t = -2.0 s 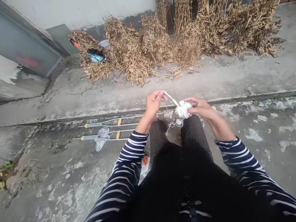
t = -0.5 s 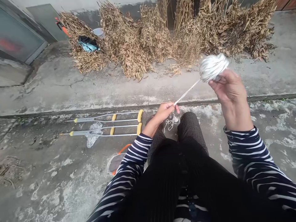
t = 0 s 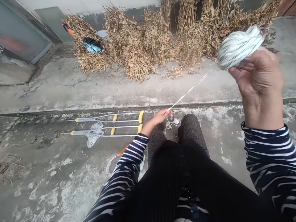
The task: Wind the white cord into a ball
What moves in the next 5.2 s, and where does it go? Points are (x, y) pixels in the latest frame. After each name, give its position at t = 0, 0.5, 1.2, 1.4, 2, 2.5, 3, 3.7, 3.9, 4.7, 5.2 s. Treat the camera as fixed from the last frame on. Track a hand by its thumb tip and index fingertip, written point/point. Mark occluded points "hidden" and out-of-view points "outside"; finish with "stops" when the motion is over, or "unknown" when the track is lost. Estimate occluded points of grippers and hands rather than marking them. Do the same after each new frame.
ball of white cord: (240, 48) (248, 21) (202, 73) (200, 77) (203, 72) (222, 69) (232, 58) (209, 74) (200, 78) (184, 85) (196, 74)
left hand: (171, 112)/(171, 117) (163, 108)/(164, 104) (184, 99)/(186, 102) (181, 100)/(183, 102) (177, 101)/(180, 102) (178, 108)/(182, 109) (180, 116)/(183, 120) (176, 111)/(176, 116) (180, 103)/(179, 96) (177, 95)/(178, 96) (179, 95)/(180, 97)
right hand: (239, 59)/(247, 54) (240, 35)/(250, 11) (203, 78)/(205, 71) (201, 82)/(201, 76) (204, 77)/(204, 72) (222, 75)/(227, 72) (232, 70)/(237, 63) (208, 79)/(210, 70) (200, 83)/(200, 73) (186, 89)/(185, 80) (198, 78)/(199, 70)

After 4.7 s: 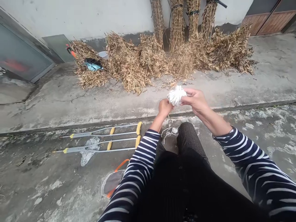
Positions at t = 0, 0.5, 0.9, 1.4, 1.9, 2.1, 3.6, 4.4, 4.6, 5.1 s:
ball of white cord: (177, 96) (186, 86) (188, 90) (173, 117) (176, 119) (181, 112) hidden hidden (206, 60) (177, 100)
left hand: (172, 105)/(174, 106) (175, 105)/(176, 107) (177, 121)/(177, 123) (171, 108)/(169, 112) (173, 116)/(170, 119) (172, 117)/(170, 120) (168, 115)/(167, 118) (149, 103)/(149, 104) (159, 103)/(160, 99) (174, 117)/(175, 120)
right hand: (179, 99)/(177, 92) (188, 90)/(189, 83) (187, 91)/(189, 83) (176, 122)/(171, 110) (177, 123)/(173, 114) (180, 117)/(181, 108) unknown

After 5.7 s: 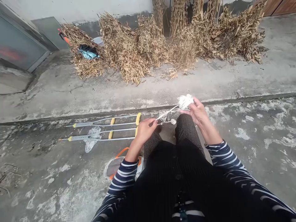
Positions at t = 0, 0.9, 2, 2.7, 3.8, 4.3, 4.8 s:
ball of white cord: (185, 102) (181, 92) (184, 90) (186, 99) (171, 86) (179, 80) (168, 112)
left hand: (156, 122)/(158, 125) (178, 104)/(179, 105) (178, 97)/(179, 103) (170, 107)/(167, 114) (173, 95)/(173, 99) (170, 116)/(169, 121) (165, 95)/(164, 100)
right hand: (185, 104)/(187, 98) (178, 98)/(182, 87) (183, 94)/(184, 83) (188, 104)/(186, 92) (170, 91)/(171, 81) (178, 86)/(176, 77) (174, 114)/(166, 103)

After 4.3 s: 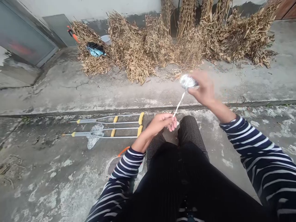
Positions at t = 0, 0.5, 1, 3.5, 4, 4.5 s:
ball of white cord: (188, 82) (174, 113) (179, 118) hidden hidden hidden
left hand: (178, 119)/(176, 123) (172, 96)/(171, 102) (174, 111)/(175, 115) unknown
right hand: (186, 88)/(185, 78) (180, 116)/(173, 104) (181, 123)/(180, 109) unknown

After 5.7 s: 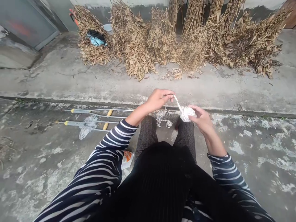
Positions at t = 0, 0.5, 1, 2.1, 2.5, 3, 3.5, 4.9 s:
ball of white cord: (187, 114) (193, 95) (176, 98) (197, 83) (176, 91) (182, 88) (174, 102) (186, 97)
left hand: (173, 97)/(173, 102) (168, 122)/(168, 121) (169, 111)/(175, 115) (160, 122)/(162, 122) (175, 107)/(177, 110) (170, 116)/(170, 118) (149, 112)/(150, 116) (167, 116)/(169, 114)
right hand: (187, 116)/(188, 107) (191, 99)/(197, 88) (174, 103)/(180, 89) (196, 90)/(201, 74) (176, 97)/(180, 80) (177, 95)/(184, 78) (172, 106)/(174, 97) (185, 101)/(186, 92)

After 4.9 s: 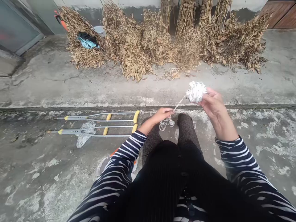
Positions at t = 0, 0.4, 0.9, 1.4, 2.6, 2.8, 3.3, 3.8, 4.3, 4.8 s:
ball of white cord: (196, 92) (189, 92) (213, 79) (277, 53) (182, 88) (181, 96) (237, 77) (224, 87) (209, 95) (195, 108)
left hand: (174, 113)/(175, 112) (187, 99)/(187, 97) (172, 118)/(171, 119) (153, 93)/(156, 92) (166, 113)/(166, 114) (164, 116)/(165, 118) (168, 116)/(168, 118) (165, 100)/(167, 97) (192, 98)/(192, 102) (181, 90)/(180, 94)
right hand: (196, 96)/(195, 88) (190, 94)/(190, 86) (215, 78)/(218, 75) (268, 62)/(279, 45) (184, 90)/(183, 85) (183, 97)/(181, 91) (239, 84)/(240, 67) (228, 91)/(226, 74) (210, 92)/(198, 87) (199, 110)/(193, 102)

